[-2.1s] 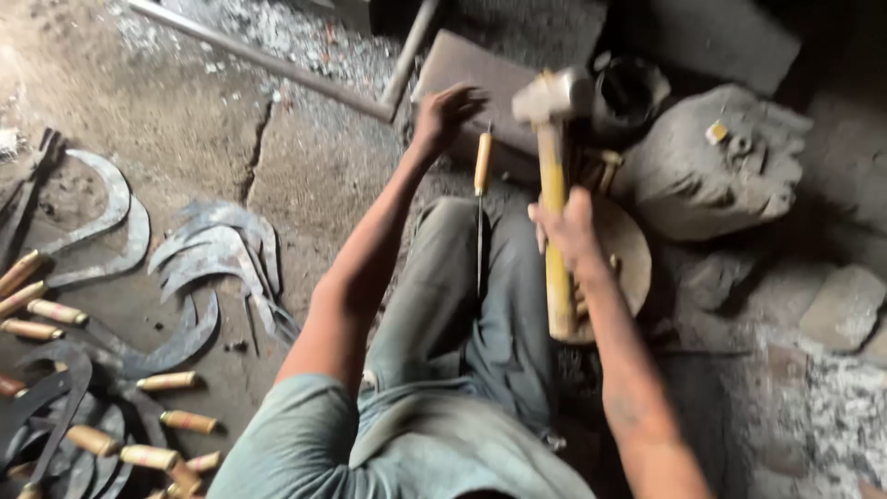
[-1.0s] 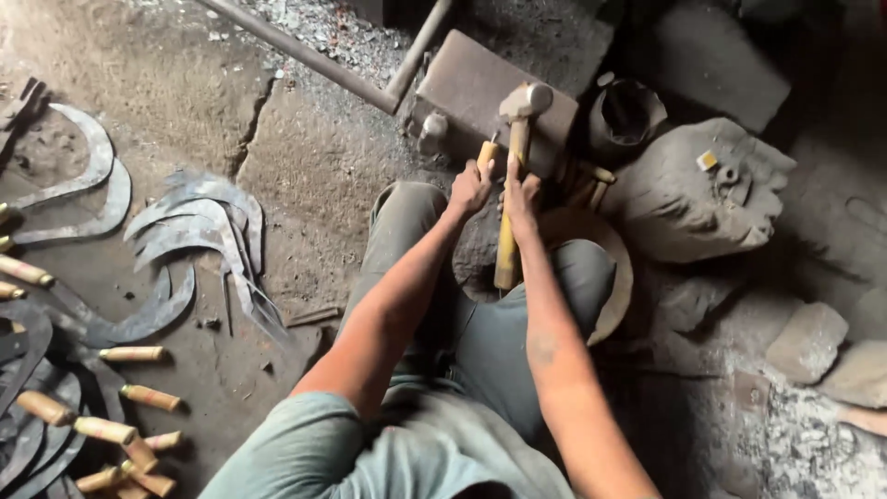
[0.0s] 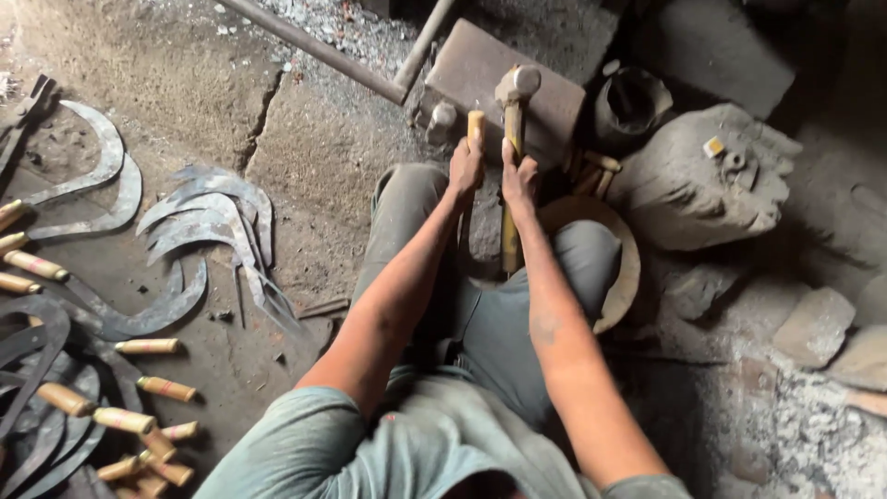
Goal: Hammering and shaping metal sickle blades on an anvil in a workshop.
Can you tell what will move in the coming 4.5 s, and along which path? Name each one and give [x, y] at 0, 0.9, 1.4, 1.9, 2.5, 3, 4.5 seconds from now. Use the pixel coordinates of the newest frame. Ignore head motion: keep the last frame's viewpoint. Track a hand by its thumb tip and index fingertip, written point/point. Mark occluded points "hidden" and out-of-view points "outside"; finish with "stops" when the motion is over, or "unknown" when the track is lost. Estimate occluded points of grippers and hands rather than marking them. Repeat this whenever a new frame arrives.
sledge hammer with yellow wooden handle: [513, 150] [529, 154] [713, 165] [531, 229] [515, 75] [600, 215] [503, 178]
sickle with wooden handle: [468, 180] [477, 172] [479, 191] [431, 167] [417, 164] [417, 164] [420, 209]
left hand: [475, 131]/[480, 149] [498, 133]/[485, 149] [533, 143]/[514, 158] [462, 124]/[454, 132] [454, 121]/[443, 130] [446, 125]/[422, 120] [444, 162]/[438, 179]
right hand: [505, 141]/[514, 170] [522, 148]/[526, 179] [706, 184]/[657, 177] [495, 194]/[506, 215] [494, 130]/[495, 130] [559, 233]/[570, 215] [483, 154]/[488, 171]

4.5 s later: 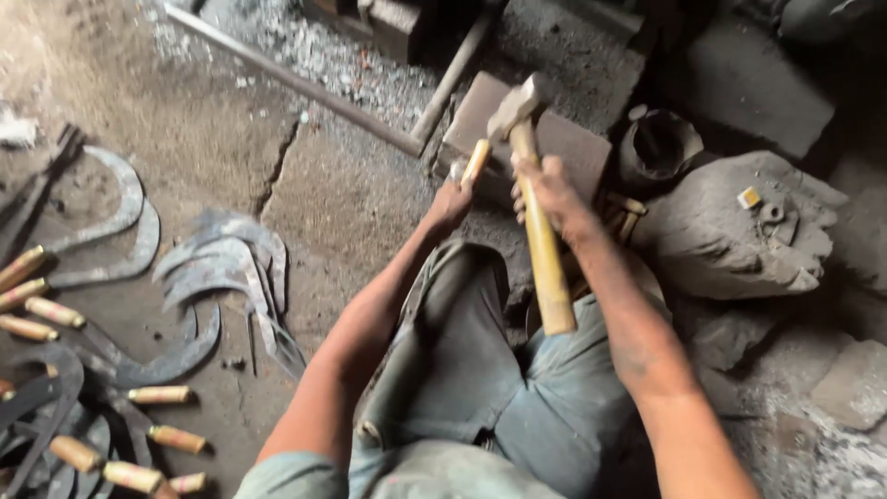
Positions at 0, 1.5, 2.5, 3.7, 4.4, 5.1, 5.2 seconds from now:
sledge hammer with yellow wooden handle: [532, 187] [544, 133] [533, 154] [530, 165] [552, 209] [537, 183] [548, 168]
sickle with wooden handle: [446, 222] [473, 200] [453, 199] [409, 158] [538, 182] [503, 170] [504, 164]
left hand: [469, 176]/[463, 193] [479, 176]/[482, 196] [472, 183]/[459, 189] [385, 105]/[402, 121] [438, 208]/[482, 223] [492, 202]/[502, 228] [491, 200]/[500, 228]
right hand: [512, 165]/[517, 181] [523, 145]/[532, 160] [515, 161]/[527, 162] [508, 160]/[516, 166] [554, 151]/[547, 159] [526, 166]/[523, 173] [527, 174]/[533, 181]

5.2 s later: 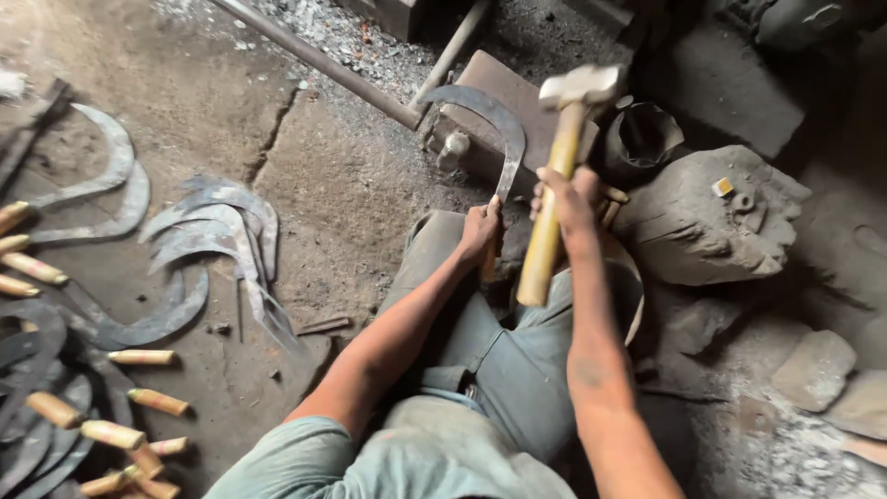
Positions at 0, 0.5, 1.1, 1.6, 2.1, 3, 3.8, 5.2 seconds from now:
sledge hammer with yellow wooden handle: [560, 166] [520, 142] [556, 126] [550, 119] [607, 155] [625, 137] [581, 140] [590, 149]
sickle with wooden handle: [511, 159] [504, 143] [531, 185] [533, 185] [510, 155] [492, 164] [461, 150] [279, 216]
left hand: [496, 195]/[502, 224] [492, 180]/[496, 212] [513, 217]/[506, 250] [513, 214]/[507, 247] [495, 179]/[492, 207] [498, 188]/[487, 217] [476, 178]/[476, 210] [285, 284]/[292, 283]
right hand: [539, 170]/[543, 178] [533, 146]/[547, 147] [518, 149]/[530, 151] [526, 152]/[533, 158] [590, 147]/[592, 163] [598, 136]/[602, 162] [560, 134]/[566, 149] [556, 129]/[563, 128]

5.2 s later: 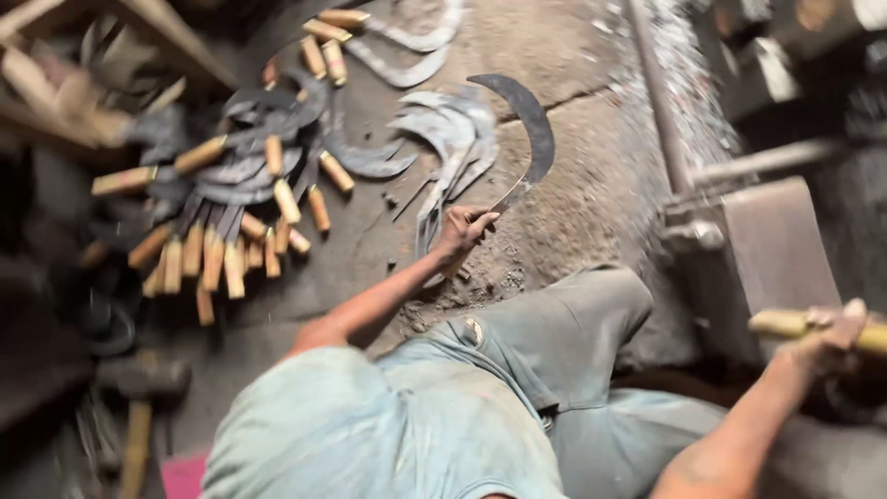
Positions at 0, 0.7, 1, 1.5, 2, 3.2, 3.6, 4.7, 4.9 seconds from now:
sledge hammer with yellow wooden handle: [852, 333] [742, 288] [747, 280] [775, 275] [797, 304] [819, 342] outside outside outside
sickle with wooden handle: [534, 166] [296, 118] [247, 151] [247, 151] hidden hidden hidden hidden hidden
curved sickle blade with bare tang: hidden hidden [487, 133] [487, 133] [513, 155] [716, 229] [764, 259] [719, 206] [717, 205]
left hand: [494, 212]/[496, 217] [296, 177]/[282, 185] [319, 153]/[328, 165] [446, 174]/[436, 160] [469, 198]/[464, 207] [680, 238]/[674, 238] [716, 276]/[690, 281] [683, 241]/[655, 250] [686, 239]/[658, 248]
right hand: [833, 290]/[840, 295] [739, 271]/[741, 281] [734, 273]/[747, 289] [736, 288]/[747, 300] [801, 301]/[781, 307] [699, 337]/[708, 347] outside [815, 328]/[813, 348] [790, 316]/[794, 334]

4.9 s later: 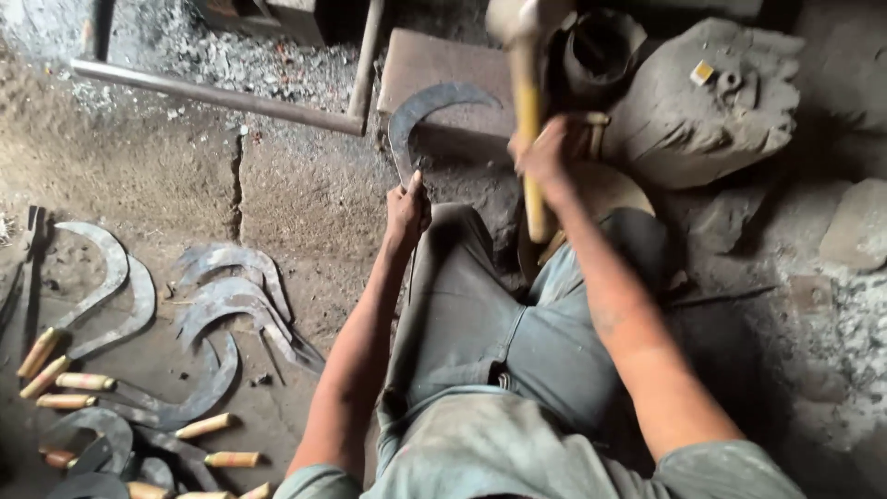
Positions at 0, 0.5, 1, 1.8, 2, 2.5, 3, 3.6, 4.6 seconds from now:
sledge hammer with yellow wooden handle: [528, 104] [515, 110] [497, 128] [494, 87] [494, 87] [477, 159] [473, 122] [496, 112] [494, 76]
curved sickle blade with bare tang: [405, 118] [388, 113] [372, 112] [417, 89] [395, 85] [354, 134] [371, 136] [366, 129] [375, 161]
left hand: [417, 168]/[414, 193] [406, 163]/[401, 188] [394, 161]/[394, 187] [378, 105]/[387, 92] [340, 90]/[297, 53] [351, 145]/[368, 157] [371, 151]/[378, 160] [363, 147]/[372, 159] [356, 193]/[355, 194]
right hand: [518, 132]/[534, 136] [505, 149]/[524, 137] [493, 161]/[500, 161] [433, 116]/[448, 90] [448, 118]/[457, 133] [479, 150]/[497, 147] [478, 145]/[490, 151] [490, 139]/[502, 138] [512, 94]/[499, 112]

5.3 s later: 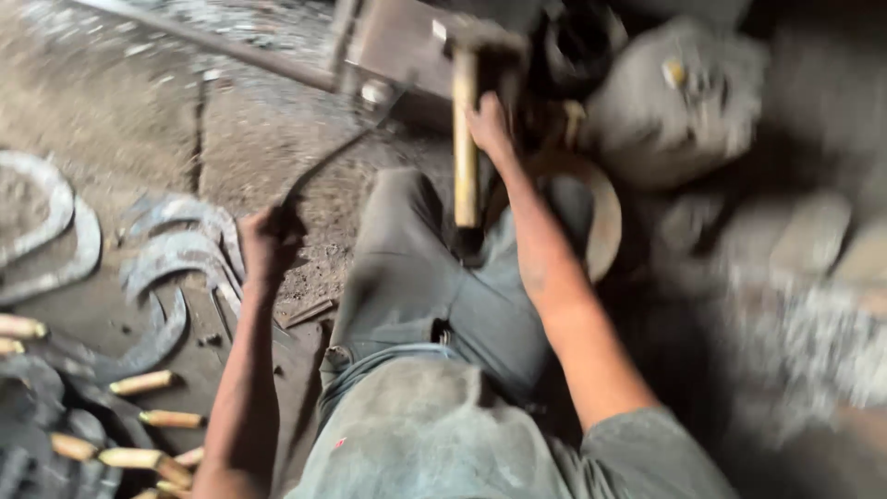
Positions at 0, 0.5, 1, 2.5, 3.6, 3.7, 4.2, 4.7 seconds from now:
sledge hammer with yellow wooden handle: [467, 118] [464, 127] [464, 127] [464, 127] [464, 127] [464, 127] [476, 122] [513, 56]
curved sickle blade with bare tang: [312, 169] [167, 171] [199, 157] [433, 273] hidden hidden hidden hidden
short wooden sickle handle: hidden hidden [526, 225] [635, 114] [421, 93] [417, 91] [401, 80] [391, 74]
left hand: [296, 212]/[301, 201] [159, 216]/[145, 231] [189, 207]/[181, 209] [402, 304]/[419, 300] [408, 108]/[375, 54] [437, 94]/[421, 55] [431, 67]/[422, 88] [417, 60]/[406, 84]
right hand: [463, 97]/[484, 99] [588, 239]/[589, 240] [507, 219]/[523, 213] [713, 17]/[687, 66] [398, 107]/[403, 95] [405, 123]/[410, 86] [490, 75]/[469, 84] [489, 62]/[508, 16]

